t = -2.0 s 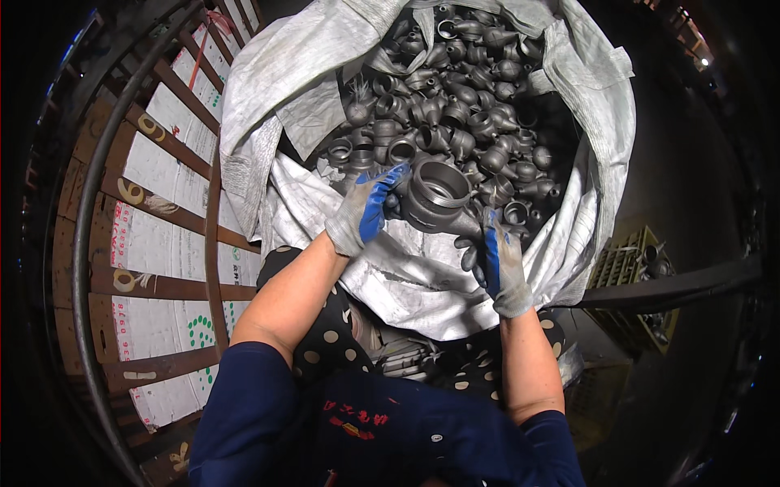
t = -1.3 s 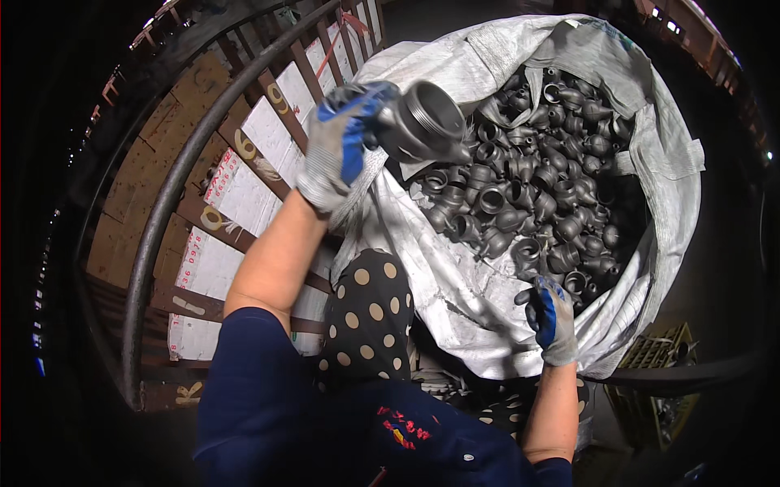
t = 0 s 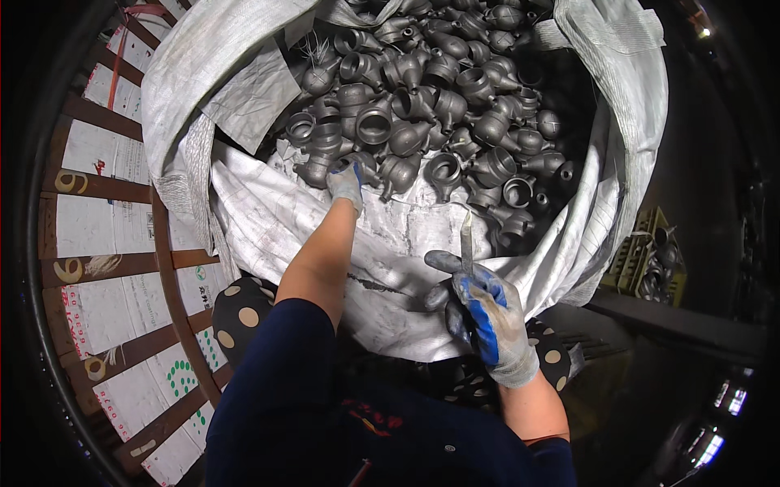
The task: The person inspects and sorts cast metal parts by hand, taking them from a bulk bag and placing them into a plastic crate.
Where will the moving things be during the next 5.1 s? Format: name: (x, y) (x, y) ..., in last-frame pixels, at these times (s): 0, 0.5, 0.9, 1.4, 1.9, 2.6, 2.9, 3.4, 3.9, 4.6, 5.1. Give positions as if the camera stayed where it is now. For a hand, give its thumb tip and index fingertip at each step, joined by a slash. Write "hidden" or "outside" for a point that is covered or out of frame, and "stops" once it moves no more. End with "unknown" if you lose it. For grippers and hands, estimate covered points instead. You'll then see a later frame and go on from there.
grey cast metal valve body: (358, 168) (381, 191) (364, 287) (365, 334) (388, 308) (355, 321) (330, 333) (335, 316) (332, 337) (322, 376) (289, 411)
thin metal scraper knife: (467, 258) (459, 242) (471, 245) (507, 280) (513, 307) (484, 324) (452, 338) (455, 344) (445, 362) (510, 356) (527, 384)
left hand: (356, 160)/(350, 156) (371, 181)/(375, 173) (340, 261)/(349, 244) (323, 250)/(356, 216) (366, 283)/(385, 231) (337, 194)/(351, 194) (309, 208)/(331, 198) (346, 175)/(358, 158) (355, 222)/(361, 191) (293, 288)/(287, 240) (257, 377)/(293, 338)
right hand: (462, 276)/(437, 264) (453, 262)/(437, 247) (461, 272)/(449, 241) (474, 312)/(462, 278) (469, 326)/(466, 310) (435, 326)/(439, 315) (422, 343)/(425, 335) (432, 359)/(415, 341) (426, 375)/(414, 361) (471, 370)/(441, 349) (492, 379)/(431, 356)

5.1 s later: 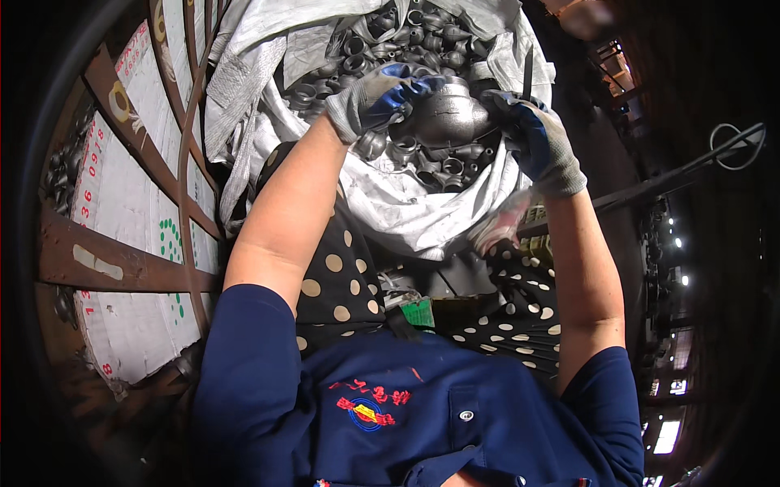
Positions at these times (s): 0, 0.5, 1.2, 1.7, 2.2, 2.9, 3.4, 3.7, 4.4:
grey cast metal valve body: (446, 117) (436, 141) (416, 115) (386, 110) (384, 113) (386, 111) (380, 119) (385, 111) (376, 119)
thin metal scraper knife: (526, 91) (498, 98) (445, 67) (427, 116) (415, 130) stops
left hand: (428, 99)/(447, 89) (410, 121)/(418, 120) (410, 129)/(421, 119) (384, 136)/(391, 127) (375, 120)/(371, 122) (375, 120)/(379, 120) (369, 127)/(371, 125) (377, 122)/(378, 120) (352, 118)/(374, 124)
right hand: (511, 128)/(496, 101) (477, 118)/(470, 107) (440, 70)/(431, 62) (443, 138)/(431, 118) (435, 149)/(427, 132) (433, 162)/(424, 128) (438, 167)/(425, 135) (435, 158)/(424, 129) (436, 154)/(425, 130)

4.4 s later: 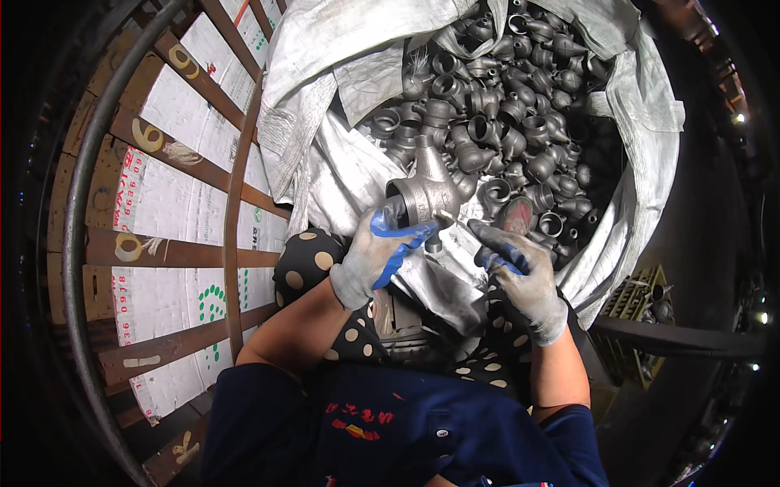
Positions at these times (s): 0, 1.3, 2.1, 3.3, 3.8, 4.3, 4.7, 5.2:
grey cast metal valve body: (427, 198) (430, 208) (429, 207) (450, 228) (455, 259) (494, 236) (464, 231) (476, 172)
thin metal scraper knife: (464, 228) (469, 228) (468, 229) (521, 197) (521, 212) (581, 225) (548, 231) (544, 211)
left hand: (393, 199)/(424, 205) (385, 204)/(413, 204) (426, 239)/(424, 216) (438, 248)/(446, 230) (447, 267)/(454, 231) (439, 243)/(462, 216) (414, 206)/(422, 198) (445, 117)/(442, 110)
right hand: (487, 263)/(480, 228) (484, 257)/(480, 229) (483, 265)/(477, 229) (507, 213)/(501, 198) (493, 234)/(484, 224) (537, 232)/(535, 215) (532, 237)/(514, 242) (545, 221)/(530, 207)

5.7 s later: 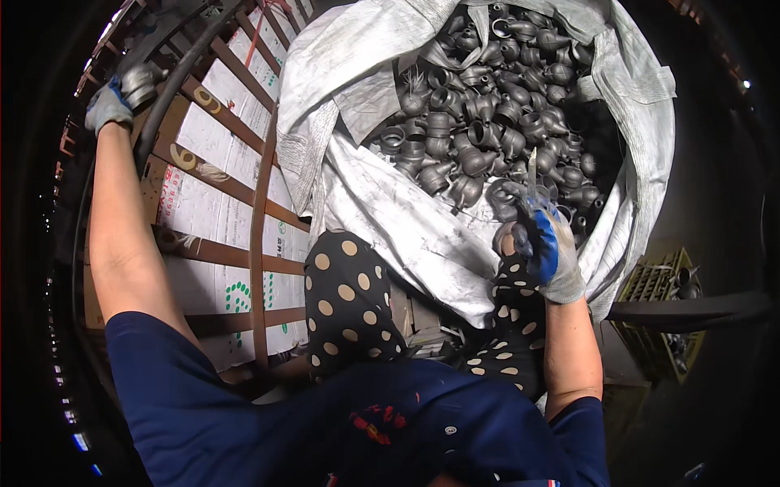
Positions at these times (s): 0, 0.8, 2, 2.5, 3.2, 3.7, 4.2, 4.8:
grey cast metal valve body: (408, 166) (408, 166) (410, 159) (435, 157) (442, 171) stops
thin metal scraper knife: (531, 189) (525, 180) (512, 179) (487, 184) (472, 188) (467, 190) stops
left hand: (124, 75)/(111, 85) (391, 223)/(376, 222) (407, 148)/(412, 144) (420, 168)/(433, 146) (436, 202)/(442, 186) (432, 190)/(440, 177) (431, 199)/(442, 186) (431, 204)/(441, 188)
right hand: (531, 202)/(516, 188) (517, 188)/(500, 189) (510, 192)/(495, 190) (490, 199)/(488, 175) (479, 219)/(482, 192) (483, 229)/(475, 196) (477, 228)/(472, 196) (477, 225)/(472, 198)

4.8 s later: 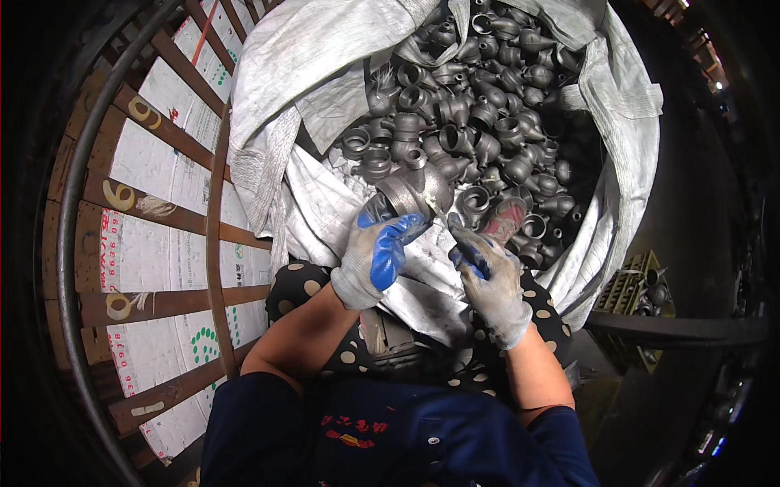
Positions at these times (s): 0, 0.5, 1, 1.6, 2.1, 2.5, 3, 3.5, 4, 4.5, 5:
grey cast metal valve body: (416, 194) (419, 196) (447, 212) (441, 215) (435, 217) (434, 217) (445, 219) (466, 260) (444, 228) (424, 214) (412, 206)
thin metal scraper knife: (448, 223) (453, 223) (484, 201) (485, 206) (503, 211) (481, 216) (508, 213) (531, 202) (520, 206) (458, 234) (460, 230)
left hand: (411, 237)/(422, 218) (408, 225)/(418, 210) (434, 248)/(442, 219) (431, 231)/(445, 210) (426, 227)/(436, 213) (400, 205)/(417, 200) (401, 189)/(441, 190) (447, 227)/(470, 225) (421, 201)/(453, 203) (391, 185)/(431, 187) (384, 186)/(419, 179)
right hand: (463, 263)/(459, 232) (466, 259)/(463, 226) (456, 225)/(490, 185) (454, 236)/(482, 193) (485, 229)/(480, 212) (467, 237)/(464, 219) (504, 223)/(487, 213) (510, 211)/(505, 204) (520, 224)/(515, 195) (473, 269)/(469, 234) (472, 262)/(472, 231)

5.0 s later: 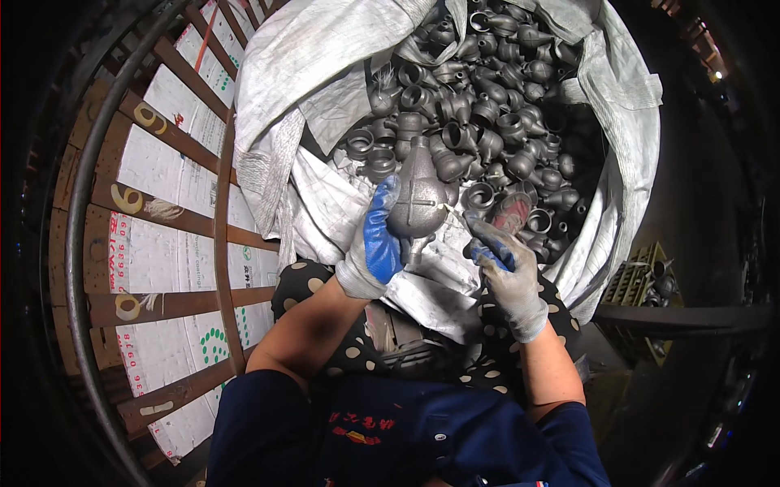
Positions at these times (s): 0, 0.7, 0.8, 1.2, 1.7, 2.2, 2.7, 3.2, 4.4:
thin metal scraper knife: (464, 224) (460, 221) (460, 223) (456, 226) (458, 224) (459, 224) (466, 221) (460, 227) (450, 233)
left hand: (389, 182)/(422, 175) (388, 187)/(410, 176) (389, 185)/(417, 175) (387, 185)/(417, 177) (388, 181)/(426, 179) (390, 183)/(419, 179) (388, 181)/(428, 185) (391, 190)/(404, 180) (397, 192)/(396, 174)
right hand: (478, 255)/(476, 225) (470, 256)/(467, 224) (471, 258)/(465, 229) (471, 260)/(468, 230) (470, 256)/(470, 229) (477, 258)/(472, 227) (490, 252)/(479, 225) (473, 253)/(469, 226) (467, 260)/(459, 232)

